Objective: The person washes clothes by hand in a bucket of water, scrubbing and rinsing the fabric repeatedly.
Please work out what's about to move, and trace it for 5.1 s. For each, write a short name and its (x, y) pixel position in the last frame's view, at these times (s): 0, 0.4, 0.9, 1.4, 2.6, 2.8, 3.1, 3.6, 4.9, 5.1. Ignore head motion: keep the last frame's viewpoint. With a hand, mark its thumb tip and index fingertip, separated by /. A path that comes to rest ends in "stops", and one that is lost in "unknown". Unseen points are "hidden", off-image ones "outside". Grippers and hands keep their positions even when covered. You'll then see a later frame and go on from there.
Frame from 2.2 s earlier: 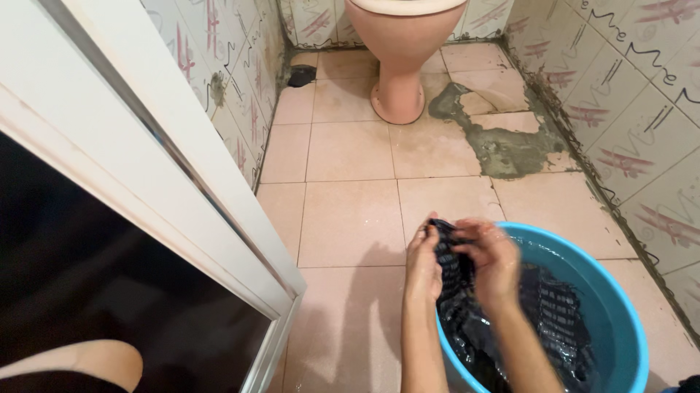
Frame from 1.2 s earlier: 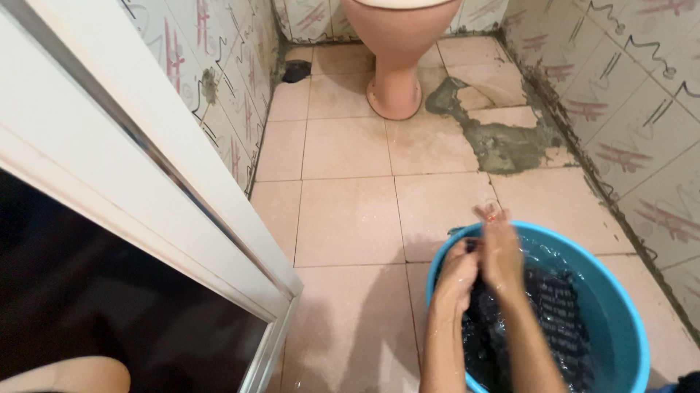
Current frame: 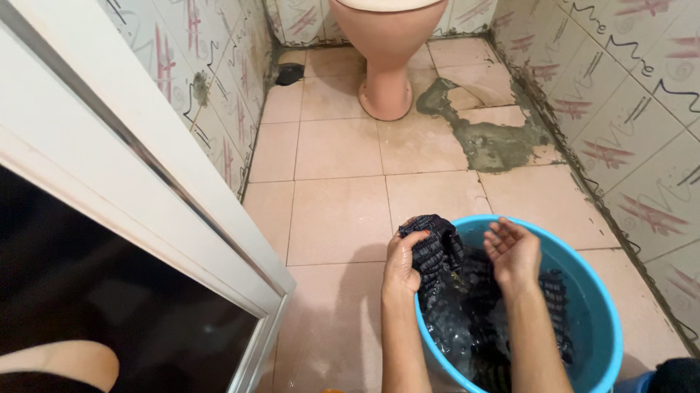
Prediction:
black patterned garment: (472, 300) (471, 302) (481, 308) (483, 307) (488, 293) (491, 297) (479, 298) (482, 303) (492, 312) (503, 308)
left hand: (426, 232)/(425, 219) (433, 243)/(430, 226) (447, 240)/(448, 239) (425, 231)/(437, 235) (391, 229)/(407, 219) (396, 222)/(414, 214) (406, 225)/(427, 221) (440, 233)/(447, 226) (462, 239)/(463, 259) (445, 241)/(441, 263)
right hand: (514, 225)/(499, 222) (511, 224)/(501, 224) (533, 230)/(521, 226) (489, 230)/(465, 235) (388, 279)/(396, 233) (449, 238)/(433, 235) (532, 240)/(521, 236) (481, 223)/(467, 222) (472, 235)/(471, 250) (422, 264)/(443, 281)

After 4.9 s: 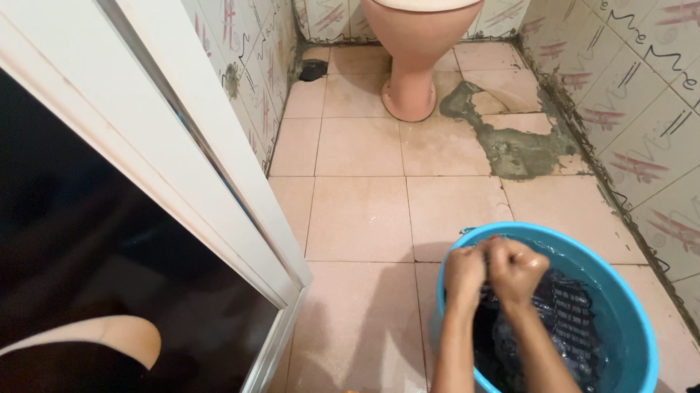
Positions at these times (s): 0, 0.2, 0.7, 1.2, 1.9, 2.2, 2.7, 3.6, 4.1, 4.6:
black patterned garment: (514, 319) (527, 315) (515, 319) (511, 317) (505, 306) (505, 310) (524, 318) (502, 314) (506, 310) (531, 303)
left hand: (485, 243)/(485, 263) (467, 244)/(461, 266) (469, 245)/(469, 264) (492, 241)/(492, 263) (490, 234)/(489, 241) (488, 241)/(488, 240) (476, 242)/(474, 237) (474, 228)/(483, 219) (483, 212)/(491, 204) (485, 239)/(493, 228)
right hand: (499, 238)/(496, 254) (448, 264)/(468, 283) (481, 242)/(477, 258) (509, 225)/(507, 251) (524, 229)/(512, 230) (549, 238)/(535, 240) (487, 237)/(469, 227) (481, 242)/(499, 210) (495, 280)/(498, 257) (545, 260)/(560, 253)

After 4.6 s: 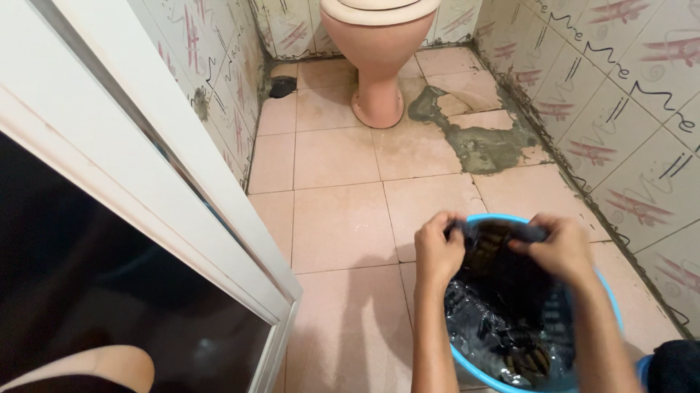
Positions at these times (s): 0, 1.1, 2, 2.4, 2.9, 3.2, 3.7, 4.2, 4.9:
black patterned garment: (503, 286) (490, 289) (564, 249) (502, 303) (501, 307) (512, 303) (569, 256) (495, 306) (522, 292)
left hand: (455, 231)/(460, 219) (478, 313)/(473, 306) (494, 155)/(494, 156) (477, 273)/(483, 277) (491, 272)/(486, 269) (546, 245)/(544, 237) (513, 262)/(499, 246) (469, 288)/(459, 268) (487, 240)/(486, 237)
right hand: (512, 244)/(525, 236) (492, 323)/(490, 317) (650, 206)/(642, 191) (515, 313)/(499, 289) (510, 311)/(514, 298) (508, 282)/(509, 265) (678, 168)/(671, 172) (506, 305)/(500, 284) (575, 262)/(574, 266)

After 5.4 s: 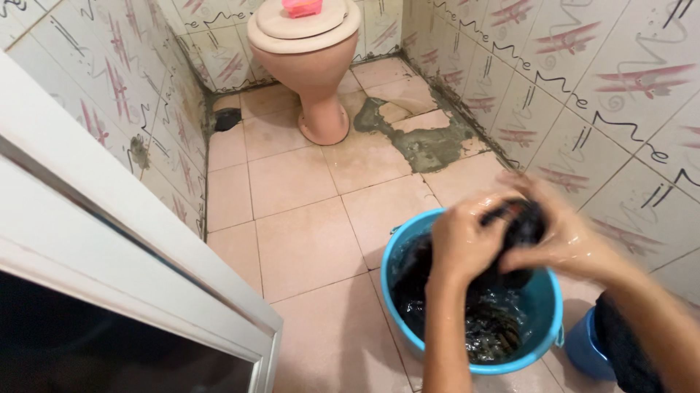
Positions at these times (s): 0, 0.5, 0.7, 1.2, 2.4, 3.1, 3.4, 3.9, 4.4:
black patterned garment: (498, 267) (504, 251) (506, 242) (472, 298) (509, 241) (462, 295) (491, 279) (494, 291) (519, 242)
left hand: (507, 211)/(511, 193) (478, 240)/(470, 221) (461, 223)/(459, 210) (451, 289)/(442, 261) (453, 189)/(450, 177) (459, 311)/(455, 301) (464, 242)/(459, 242) (499, 234)/(492, 230) (481, 269)/(463, 247)
right hand: (514, 260)/(515, 188) (532, 194)/(536, 193) (552, 186)/(557, 186) (481, 299)/(475, 273) (567, 188)/(562, 179) (489, 310)/(475, 292) (517, 261)/(518, 253) (473, 285)/(482, 252) (543, 198)/(558, 180)

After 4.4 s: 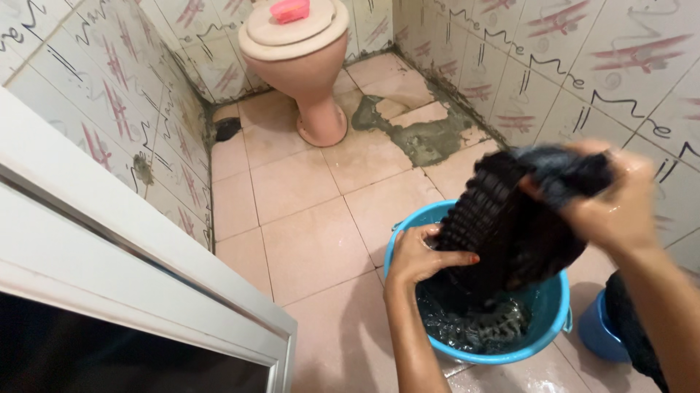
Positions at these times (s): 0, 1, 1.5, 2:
black patterned garment: (509, 229) (454, 286) (500, 254) (501, 256)
left hand: (473, 259)/(455, 237) (452, 298)/(443, 292) (436, 193)/(430, 184) (457, 200)/(455, 184)
right hand: (528, 184)/(542, 164) (475, 295)/(457, 280) (562, 209)/(552, 198) (527, 202)/(535, 206)

